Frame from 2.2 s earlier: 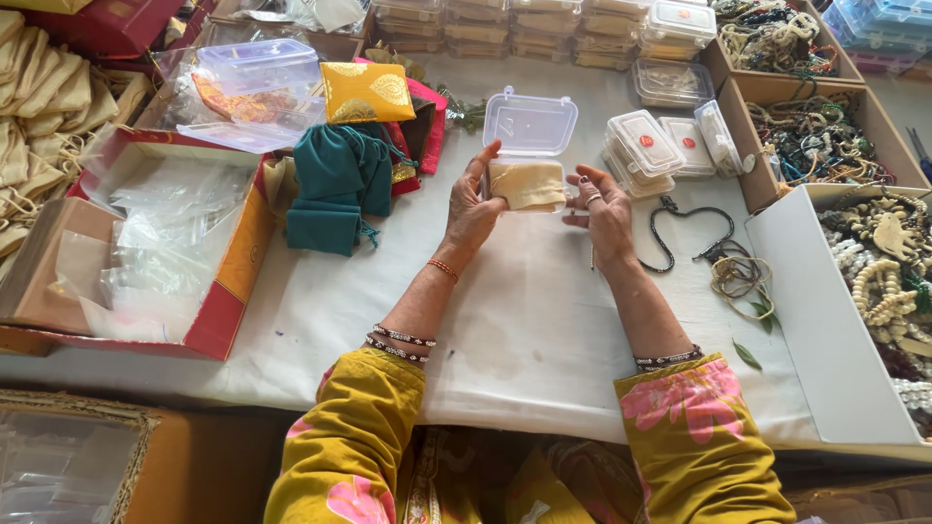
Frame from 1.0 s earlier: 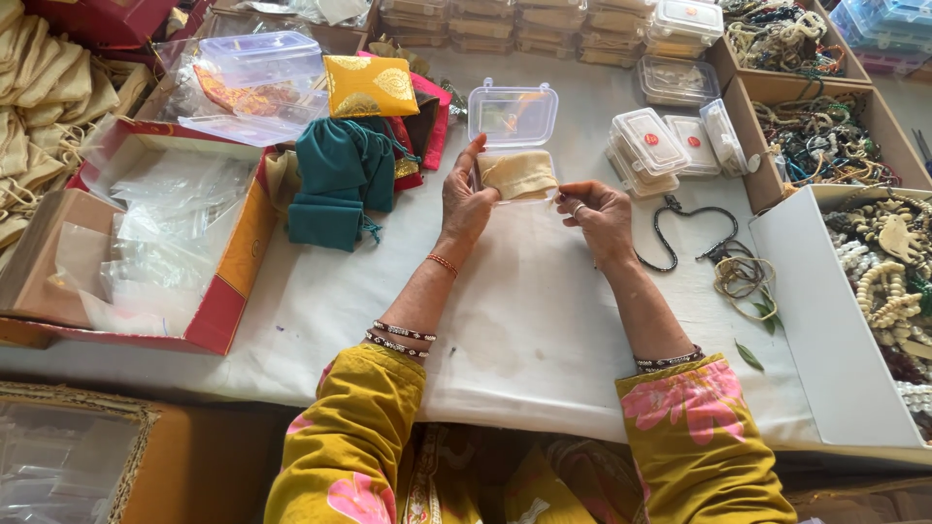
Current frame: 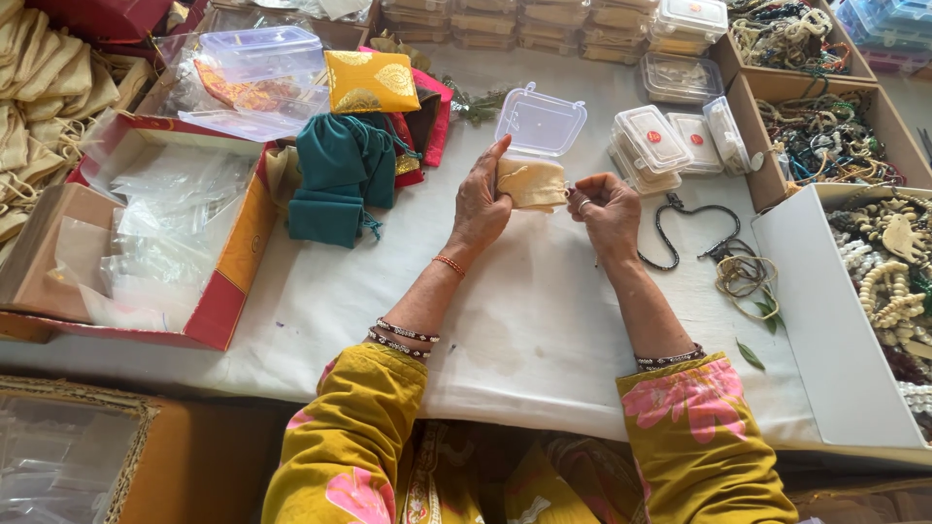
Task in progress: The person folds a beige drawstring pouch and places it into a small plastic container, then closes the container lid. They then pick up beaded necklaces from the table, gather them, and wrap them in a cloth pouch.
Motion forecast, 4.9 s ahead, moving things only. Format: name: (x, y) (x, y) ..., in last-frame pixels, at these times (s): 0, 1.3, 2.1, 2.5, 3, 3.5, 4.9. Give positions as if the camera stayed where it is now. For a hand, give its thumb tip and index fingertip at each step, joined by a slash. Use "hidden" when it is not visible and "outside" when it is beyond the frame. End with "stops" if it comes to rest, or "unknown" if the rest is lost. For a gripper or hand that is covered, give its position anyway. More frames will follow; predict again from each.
clear plastic container with hinged lid: (534, 160) (539, 168) (535, 191) (527, 177) (542, 176) (545, 181) (540, 186)
left hand: (498, 196)/(507, 135) (511, 197)/(505, 135) (492, 180)/(506, 149) (481, 153)/(496, 152) (516, 166)/(518, 149) (530, 180)/(524, 161) (515, 167)/(514, 144)
right hand: (571, 194)/(575, 189) (550, 206)/(572, 169) (610, 171)/(554, 170) (542, 206)/(548, 162) (559, 187)/(566, 158) (558, 185)/(576, 150) (554, 187)/(561, 168)

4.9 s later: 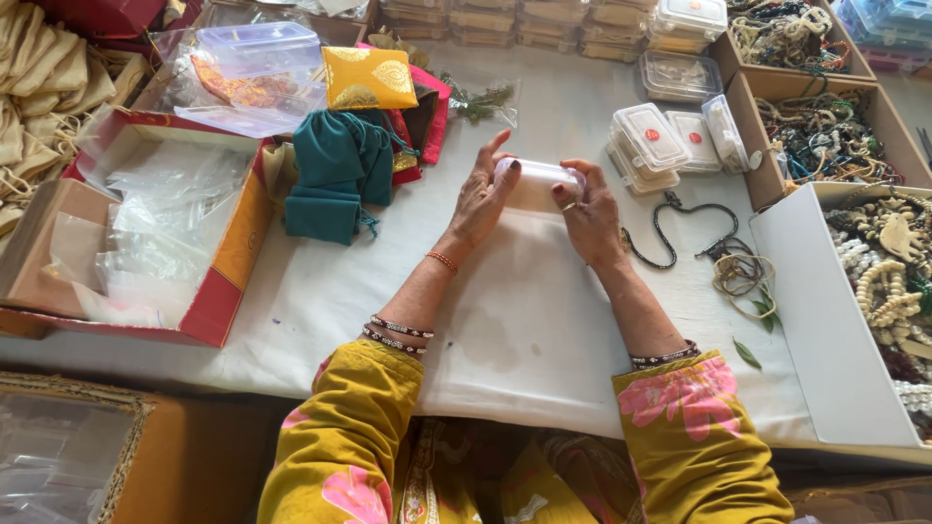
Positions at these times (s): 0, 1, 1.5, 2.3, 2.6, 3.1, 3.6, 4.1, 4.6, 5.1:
clear plastic container with hinged lid: (540, 183) (631, 124) (658, 129) stops
beige drawstring pouch: hidden hidden hidden hidden outside outside outside outside (380, 79) (555, 151)
left hand: (515, 165)/(514, 142) (509, 167)/(493, 137) (534, 197)/(523, 155) (520, 221)/(523, 202) (481, 230)/(482, 213) outside outside (9, 162)/outside (372, 131)/(369, 129) (548, 187)/(547, 164)
right hand: (555, 184)/(561, 166) (608, 160)/(642, 141) (639, 156)/(689, 136) (531, 221)/(538, 191) (533, 219)/(541, 191) (537, 219)/(544, 192) (539, 220)/(545, 194) (540, 221)/(546, 194) (538, 212)/(545, 189) (579, 163)/(570, 159)

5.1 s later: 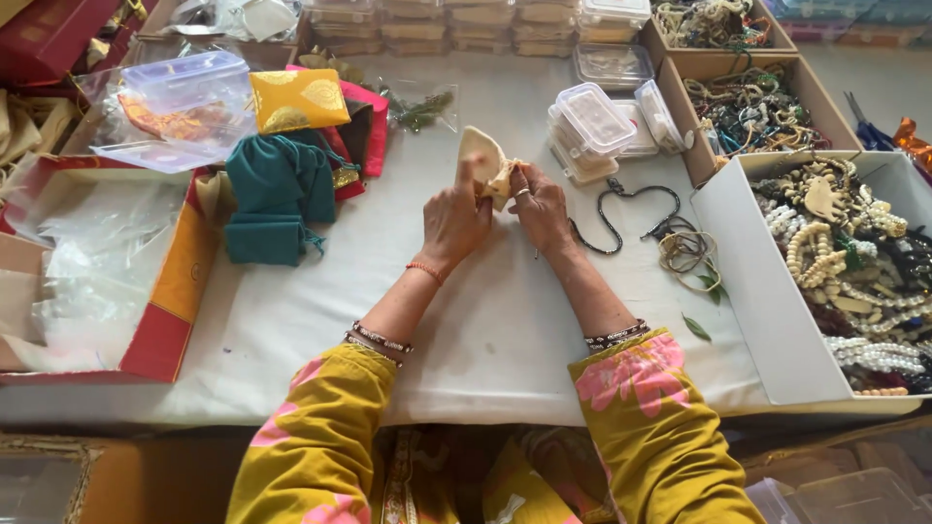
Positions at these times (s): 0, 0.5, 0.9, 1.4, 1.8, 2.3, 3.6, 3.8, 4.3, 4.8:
beige drawstring pouch: (484, 162) (445, 142) (458, 174) (476, 167) (473, 173) (442, 148) (470, 172) (486, 196) (491, 183) (471, 155)
black beaded necklace: (638, 202) (638, 202) (638, 202) (638, 202) (637, 206) (614, 207) (494, 215) (513, 187) (534, 162) (504, 164)
left hand: (486, 195)/(483, 173) (470, 178)/(468, 163) (490, 195)/(482, 175) (457, 170)/(455, 166) (460, 180)/(460, 176) (444, 177)/(438, 143) (490, 184)/(497, 174) (525, 233)/(521, 216) (491, 186)/(489, 183) (494, 191)/(495, 169)
right hand: (512, 169)/(505, 166) (487, 189)/(491, 178) (501, 198)/(491, 188) (498, 198)/(496, 199) (604, 188)/(616, 191) (574, 194)/(587, 184) (506, 185)/(504, 176) (533, 169)/(535, 159) (574, 157)/(577, 145) (508, 185)/(507, 166)

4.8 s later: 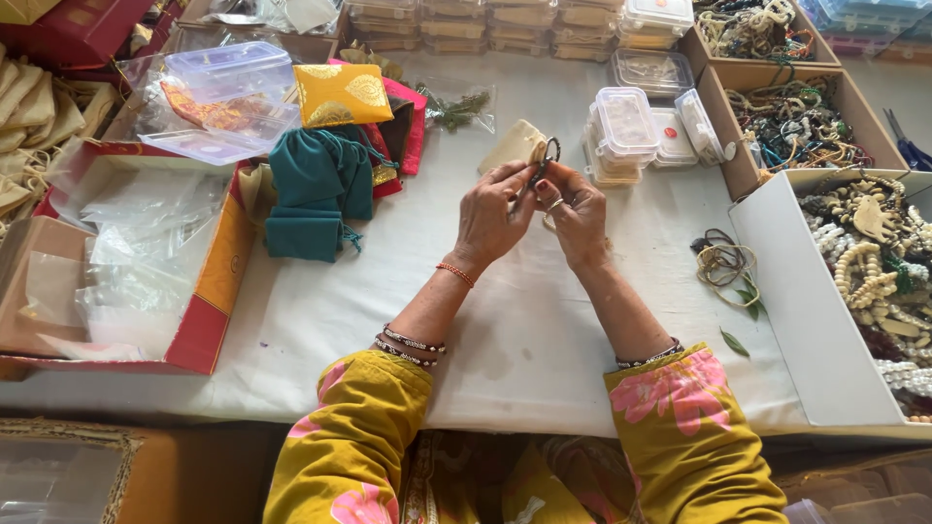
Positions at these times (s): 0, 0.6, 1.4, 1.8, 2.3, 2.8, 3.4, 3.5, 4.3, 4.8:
beige drawstring pouch: (514, 150) (517, 167) (518, 165) (523, 162) (545, 170) (487, 160) (498, 165) (510, 167) (509, 182) (520, 170)
black beaded necklace: (546, 160) (550, 177) (546, 200) (533, 196) (512, 185) (493, 173) (505, 179) (518, 181) (495, 197) (514, 201)
left hand: (531, 187)/(533, 165) (508, 188)/(516, 161) (529, 213)/(535, 174) (520, 208)/(520, 167) (548, 226)/(564, 189) (484, 177)/(469, 142) (494, 185)/(493, 154) (504, 190)/(508, 160) (490, 188)/(497, 158) (512, 196)/(520, 164)
right hand: (544, 182)/(543, 163) (556, 179)/(560, 163) (541, 197)/(543, 191) (529, 198)/(530, 189) (555, 184)/(573, 171) (531, 216)/(513, 192) (515, 203)/(511, 191) (521, 196)/(520, 186) (519, 220)/(507, 184) (523, 195)/(524, 188)

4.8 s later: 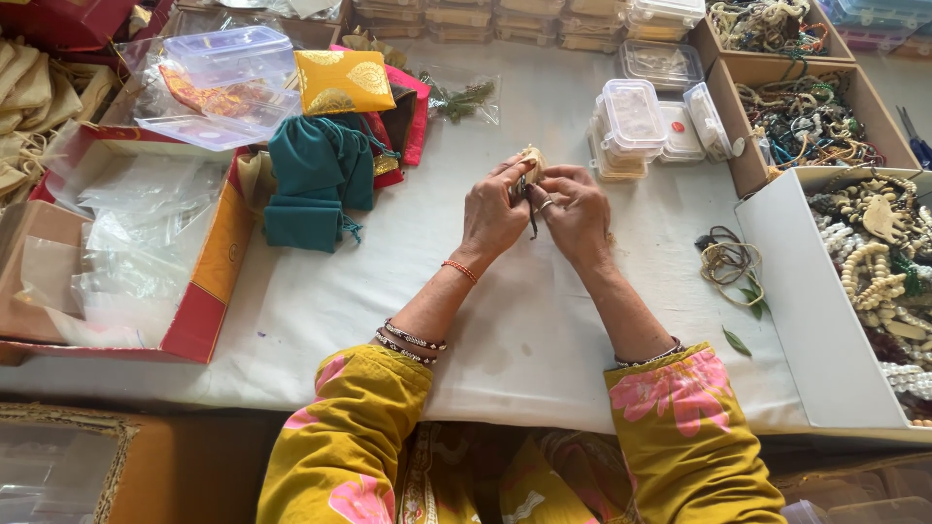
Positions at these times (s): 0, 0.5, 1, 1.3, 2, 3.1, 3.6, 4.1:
beige drawstring pouch: (530, 164) (517, 175) (524, 171) (524, 168) (557, 162) (490, 184) (503, 184) (509, 168)
left hand: (521, 191)/(529, 159) (501, 184)/(509, 149) (509, 188)/(519, 156) (513, 189)/(522, 152) (555, 215)/(578, 183) (530, 209)/(535, 171) (537, 199)/(538, 167) (541, 208)/(555, 167)
right hand: (532, 190)/(534, 183) (518, 211)/(515, 181) (536, 210)/(528, 190) (524, 200)/(527, 189) (562, 183)/(579, 158) (558, 183)/(556, 169) (545, 195)/(536, 180) (548, 192)/(547, 174)

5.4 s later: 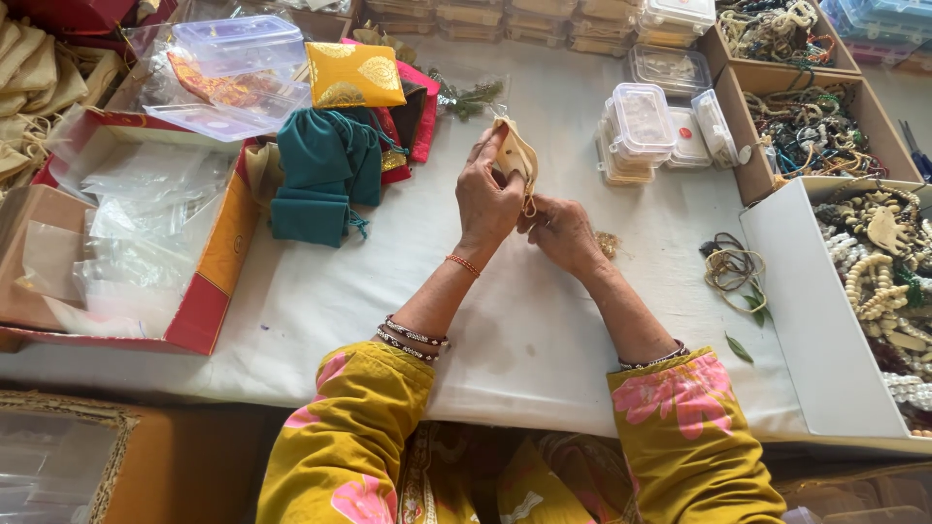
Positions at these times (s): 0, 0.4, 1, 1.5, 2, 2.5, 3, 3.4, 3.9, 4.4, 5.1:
beige drawstring pouch: (514, 157) (533, 165) (526, 173) (537, 161) (528, 163) (581, 188) (548, 195) (543, 178) (552, 183) (554, 188) (531, 173)
cream beaded necklace: (529, 195) (553, 175) (516, 198) hidden hidden hidden hidden hidden hidden hidden hidden
left hand: (511, 168)/(502, 119) (534, 196)/(546, 153) (517, 186)/(519, 152) (550, 202)/(568, 170) (514, 180)/(534, 148) (551, 176)/(547, 135) (533, 157)/(528, 151) (522, 153)/(514, 153) (515, 146)/(516, 152) (535, 184)/(541, 171) (494, 159)/(508, 159)
right hand: (524, 224)/(520, 212) (565, 196)/(552, 170) (557, 181)/(564, 165) (558, 188)/(576, 184) (563, 186)/(577, 148) (611, 155)/(602, 161) (636, 150)/(597, 149) (545, 189)/(550, 183) (588, 163)/(570, 159) (574, 189)/(574, 170) (540, 198)/(545, 177)

